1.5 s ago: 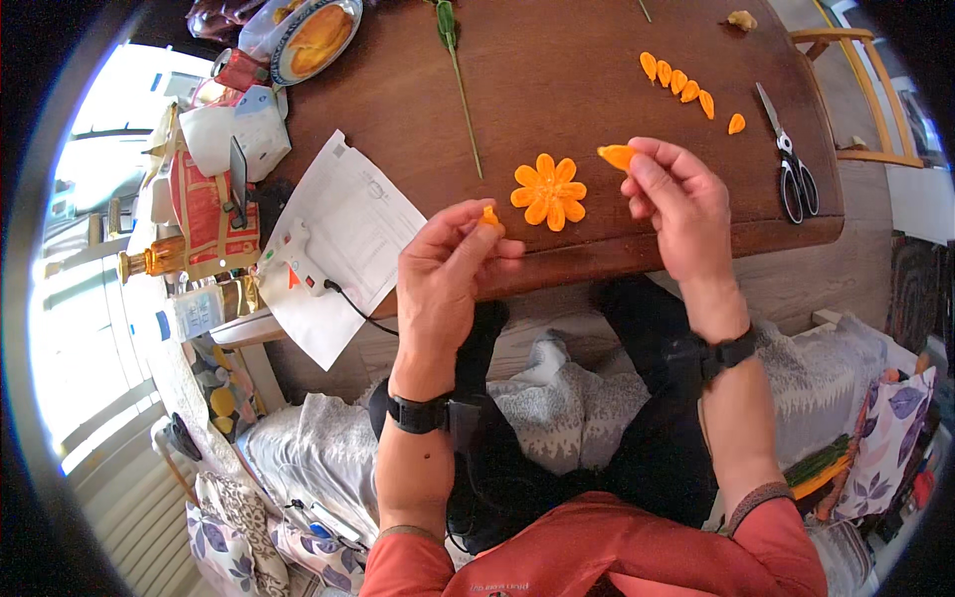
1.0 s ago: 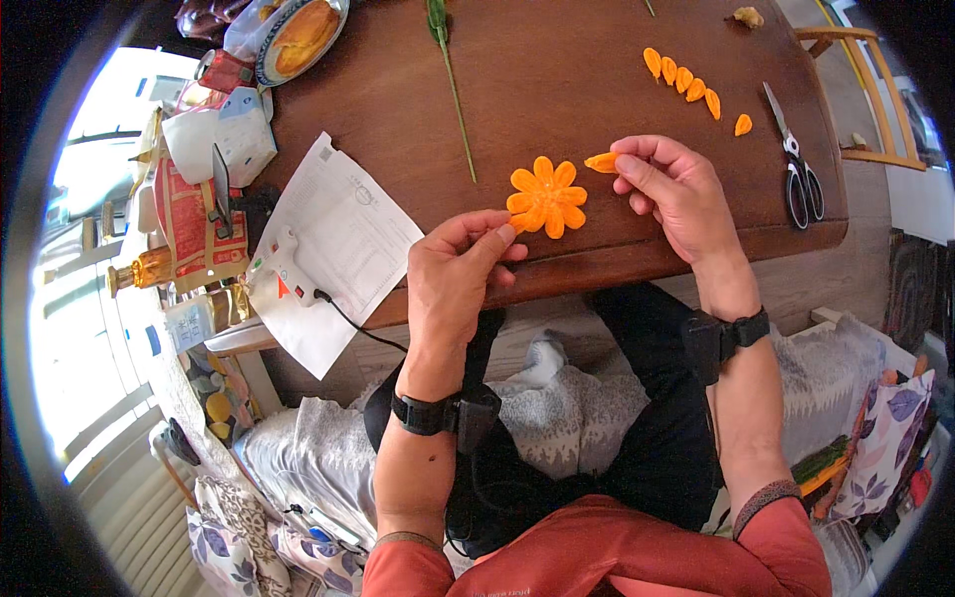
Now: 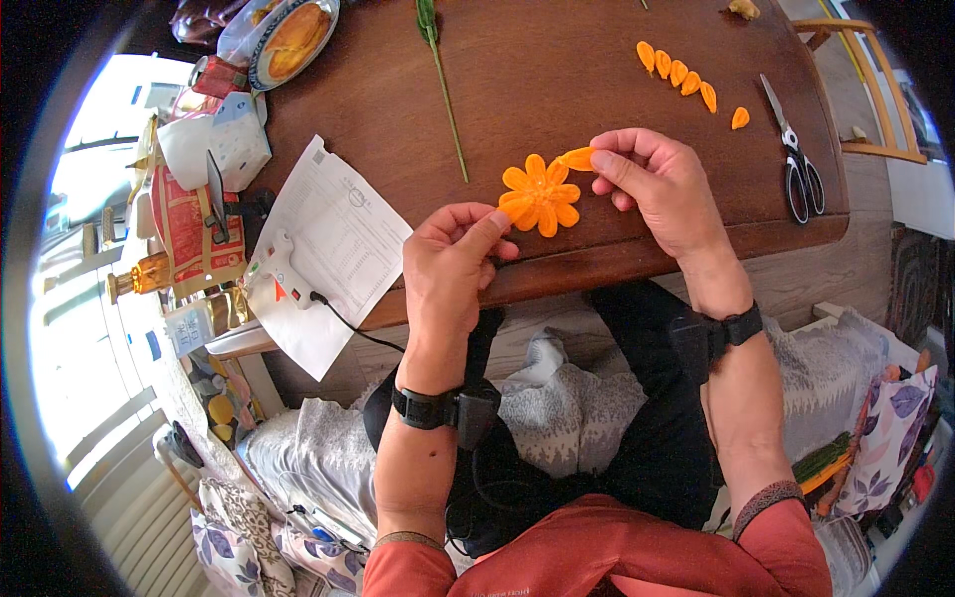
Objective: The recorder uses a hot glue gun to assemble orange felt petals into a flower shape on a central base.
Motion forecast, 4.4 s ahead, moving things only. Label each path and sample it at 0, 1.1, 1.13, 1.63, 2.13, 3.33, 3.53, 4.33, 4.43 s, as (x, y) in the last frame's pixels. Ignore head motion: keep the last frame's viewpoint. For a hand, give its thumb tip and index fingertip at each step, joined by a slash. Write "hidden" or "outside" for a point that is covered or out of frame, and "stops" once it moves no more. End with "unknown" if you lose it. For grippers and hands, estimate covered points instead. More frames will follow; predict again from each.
orange felt petal: (579, 160) (568, 173) (566, 176) (568, 167) (557, 182) stops
left hand: (500, 213)/(495, 213) (505, 209)/(501, 212) (506, 210)/(502, 212) (503, 209)/(499, 212) (509, 210)/(502, 213) (520, 212)/(512, 215) (521, 212)/(514, 215) (507, 211)/(503, 218) (504, 222)/(504, 213)
right hand: (598, 153)/(590, 147) (587, 161)/(579, 159) (585, 164)/(579, 161) (587, 156)/(581, 155) (572, 173)/(568, 172) (568, 180)/(565, 177) (568, 175)/(566, 178) (597, 165)/(592, 159) (588, 187)/(579, 176)

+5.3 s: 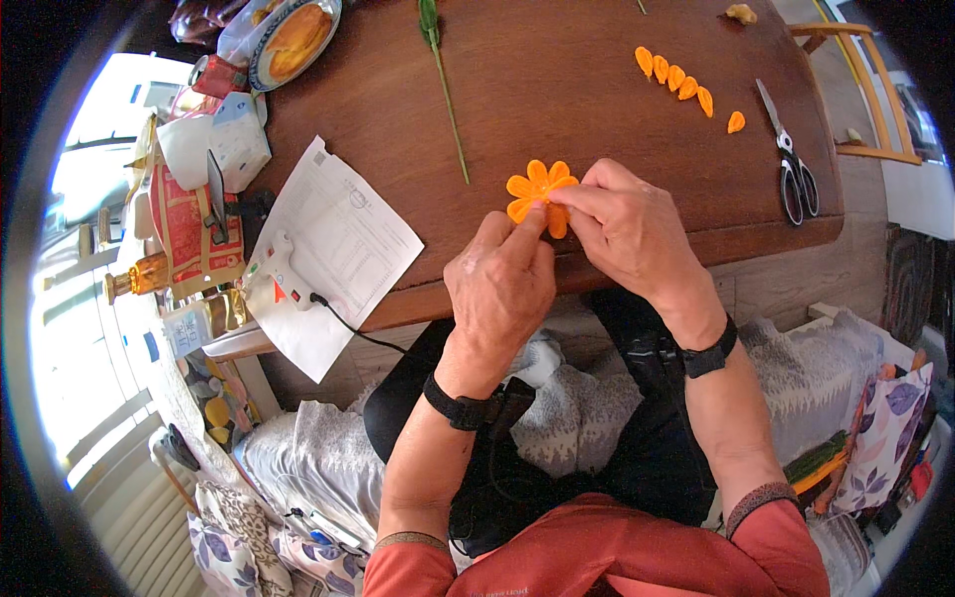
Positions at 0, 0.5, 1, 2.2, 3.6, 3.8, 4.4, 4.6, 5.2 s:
orange felt petal: (527, 207) (544, 219) stops
orange felt petal: (736, 122) (736, 124) hidden (588, 253) (602, 204) (597, 202) (583, 202) (591, 199) (579, 202)
orange felt petal: (706, 100) (706, 100) (665, 146) hidden (519, 192) (519, 193) (512, 181) (513, 181) (500, 198)
left hand: (532, 238)/(542, 208) (488, 234)/(502, 206) (561, 241)/(565, 216) (505, 210)/(510, 208) (504, 183)/(501, 182) (506, 184)/(503, 182) (499, 176)/(496, 173) (499, 174)/(495, 173) (481, 187)/(479, 187)
right hand: (574, 206)/(564, 195) (731, 115)/(739, 107) (673, 151)/(678, 146) (599, 257)/(589, 240) (615, 204)/(608, 198) (612, 202)/(605, 197) (600, 204)/(596, 199) (605, 203)/(600, 198) (592, 207)/(586, 209)

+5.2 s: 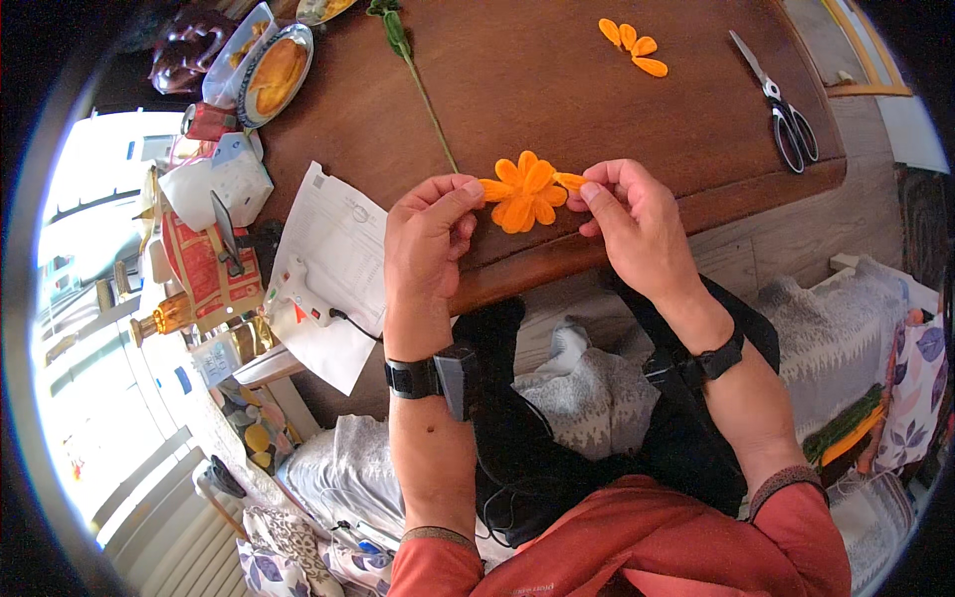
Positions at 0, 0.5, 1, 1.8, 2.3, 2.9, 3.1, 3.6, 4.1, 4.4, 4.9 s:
orange felt petal: (570, 181) (566, 196) (565, 178) (555, 188) (549, 194) stops
left hand: (475, 182)/(474, 182) (461, 189)/(462, 189) (479, 187)/(483, 189) (485, 178)/(485, 176) (488, 179)/(488, 174) (492, 180)/(492, 177) (495, 179)/(493, 180) (495, 178)/(493, 181) (508, 186)/(496, 182) stops
right hand: (587, 184)/(583, 187) (582, 199)/(573, 201) (586, 179)/(580, 179) (573, 191)/(569, 186) (567, 194)/(567, 187) (564, 195)/(566, 189) (564, 194)/(566, 188) (562, 193)/(567, 189) (561, 189)/(567, 189) stops

